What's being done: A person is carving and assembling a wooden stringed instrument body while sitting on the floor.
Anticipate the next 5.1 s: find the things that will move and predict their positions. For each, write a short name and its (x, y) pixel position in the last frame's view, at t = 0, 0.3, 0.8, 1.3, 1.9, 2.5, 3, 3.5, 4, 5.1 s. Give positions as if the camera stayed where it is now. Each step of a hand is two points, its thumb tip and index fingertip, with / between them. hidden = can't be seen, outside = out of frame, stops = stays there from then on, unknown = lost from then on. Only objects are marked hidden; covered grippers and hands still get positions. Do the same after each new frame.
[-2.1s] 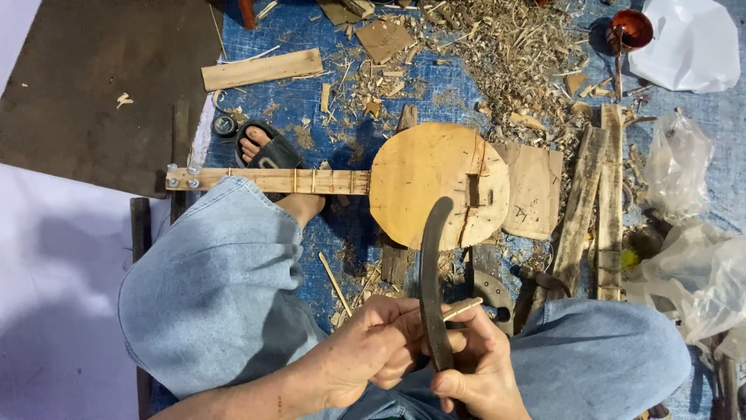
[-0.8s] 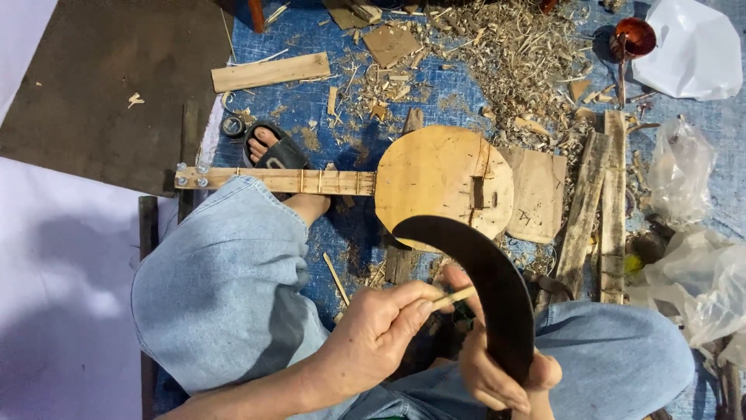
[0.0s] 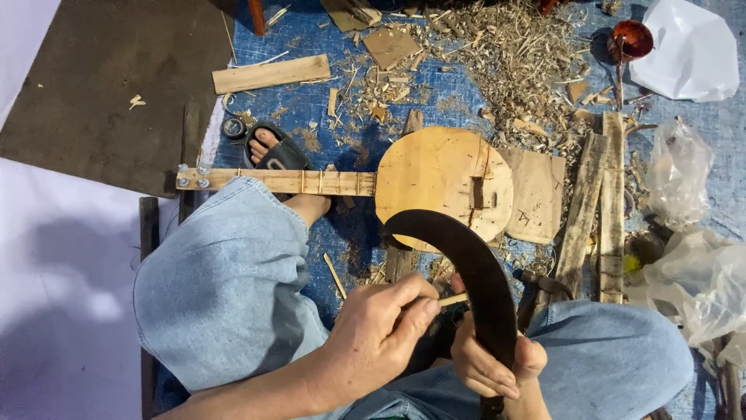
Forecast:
dark curved sickle knife: (487, 286) (472, 293) (430, 302) (429, 302) (429, 300) (427, 298) (461, 298) (455, 297) (484, 288) (437, 298)
thin bamboo stick: (444, 302) (440, 295) (452, 295) (452, 293) (453, 293) (454, 301) (441, 303) (474, 295) (441, 302) (461, 292)
left hand: (436, 302)/(434, 314) (425, 296)/(414, 319) (434, 292)/(452, 293) (433, 292)/(451, 291) (433, 291)/(449, 296) (439, 300)/(458, 306) (434, 291)/(426, 327) (437, 296)/(421, 329) (430, 297)/(428, 329) (436, 296)/(458, 297)
right hand: (524, 345)/(451, 282) (494, 378)/(450, 278) (439, 378)/(439, 279) (436, 375)/(436, 276) (434, 373)/(441, 276) (426, 369)/(437, 308) (495, 373)/(431, 288) (491, 363)/(451, 324) (519, 343)/(439, 277) (437, 373)/(438, 278)

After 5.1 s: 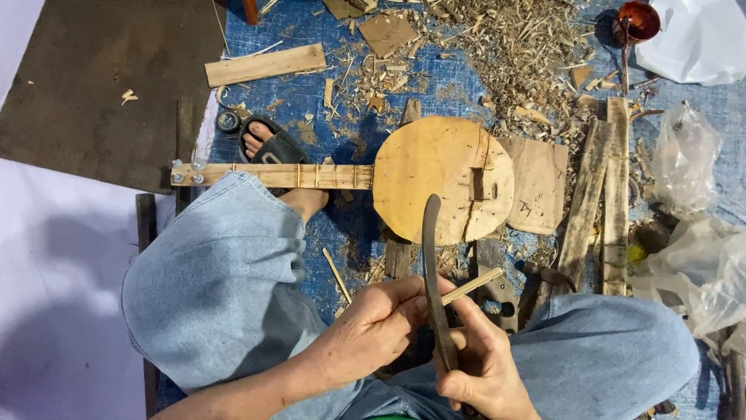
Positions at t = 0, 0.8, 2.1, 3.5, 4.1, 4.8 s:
dark curved sickle knife: (435, 297) (427, 300) (456, 304) (502, 283) (493, 287) (435, 308)
thin bamboo stick: (459, 292) (457, 295) (478, 302) (447, 307) (443, 308) (456, 287)
left hand: (433, 297)/(456, 297) (432, 299)/(451, 301) (435, 313)/(423, 343) (433, 309)/(425, 330) (429, 306)/(437, 336) (432, 301)/(425, 325)
right hand: (435, 376)/(436, 276) (428, 375)/(435, 277) (491, 372)/(425, 290) (537, 327)/(460, 274) (531, 333)/(446, 279) (450, 378)/(435, 278)

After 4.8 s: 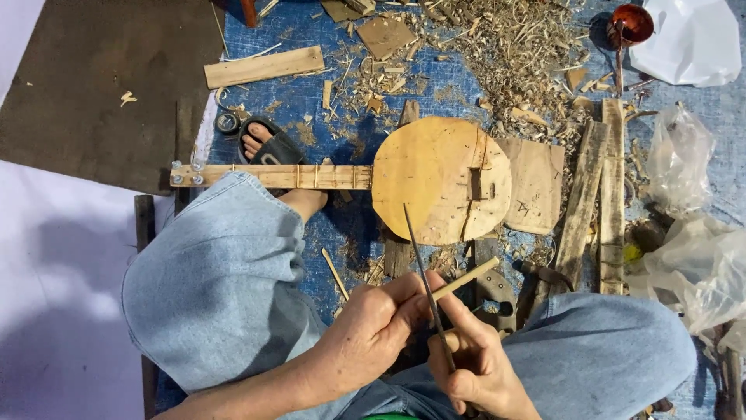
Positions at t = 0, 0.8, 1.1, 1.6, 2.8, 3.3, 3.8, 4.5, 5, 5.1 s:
dark curved sickle knife: (434, 306) (433, 307) (433, 306) (427, 303) (412, 299) (454, 307) (450, 306) (518, 270) (539, 261) (543, 262)
thin bamboo stick: (455, 285) (452, 285) (450, 284) (458, 294) (455, 300) (470, 293) (471, 302) (451, 290) (436, 281) (438, 283)
left hand: (431, 298)/(424, 322) (428, 297)/(416, 324) (427, 293)/(413, 323) (426, 297)/(448, 299) (423, 303)/(445, 309) (429, 303)/(408, 329) (433, 310)/(406, 334) (425, 299)/(417, 329) (412, 292)/(415, 309) (414, 294)/(416, 311)
right hand: (449, 374)/(434, 276) (452, 375)/(431, 276) (448, 380)/(433, 274) (439, 369)/(433, 277) (412, 372)/(427, 305) (491, 379)/(422, 293) (484, 364)/(428, 316) (545, 333)/(494, 311) (569, 320)/(503, 252) (574, 322)/(485, 258)

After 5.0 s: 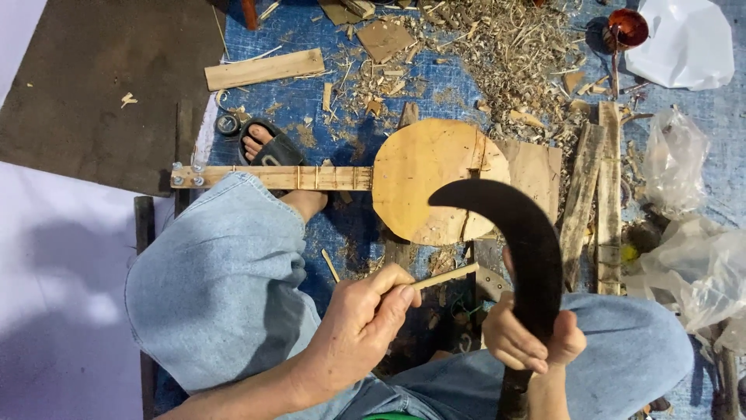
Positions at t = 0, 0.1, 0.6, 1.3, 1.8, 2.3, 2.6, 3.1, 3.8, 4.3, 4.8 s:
dark curved sickle knife: (537, 260) (541, 260) (512, 275) (506, 273) (502, 271) (508, 275) stops
thin bamboo stick: (436, 280) (437, 282) (443, 283) (442, 288) (439, 287) (439, 288) (440, 288) (439, 294) (446, 298) (438, 306) (442, 305)
left hand: (412, 291)/(415, 308) (414, 292)/(416, 309) (416, 291)/(426, 310) (406, 282)/(429, 317) (412, 287)/(416, 324) (412, 281)/(409, 325) (414, 283)/(410, 327) (417, 290)/(412, 334) (430, 310)/(423, 334) (413, 307)/(433, 327) (422, 313)/(428, 334)
right hand: (567, 318)/(501, 252) (572, 320)/(483, 257) (548, 325)/(467, 253) (541, 323)/(470, 264) (533, 320)/(464, 257) (542, 326)/(470, 264) (543, 327)/(473, 267) (544, 328)/(475, 273) (538, 331)/(471, 271) (536, 335)/(489, 315) (538, 339)/(483, 314)

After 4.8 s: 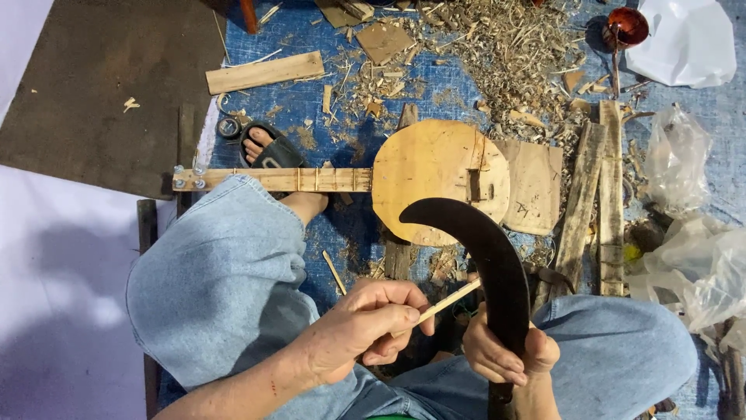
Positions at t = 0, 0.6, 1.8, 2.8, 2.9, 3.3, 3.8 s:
dark curved sickle knife: (505, 279) (511, 277) (418, 311) (446, 311) (446, 311) (447, 307) (504, 281)
thin bamboo stick: (441, 306) (445, 311) (452, 301) (462, 295) (462, 296) (462, 295) (444, 299)
left hand: (421, 313)/(427, 334) (425, 318)/(422, 343) (425, 300)/(440, 307) (430, 316)/(422, 325) (429, 317)/(425, 325) (424, 317)/(421, 324) (418, 311)/(429, 328)
right hand: (538, 339)/(483, 315) (544, 338)/(484, 308) (430, 386)/(422, 298) (481, 371)/(422, 304) (481, 368)/(424, 306) (480, 364)/(420, 303) (539, 333)/(464, 269)

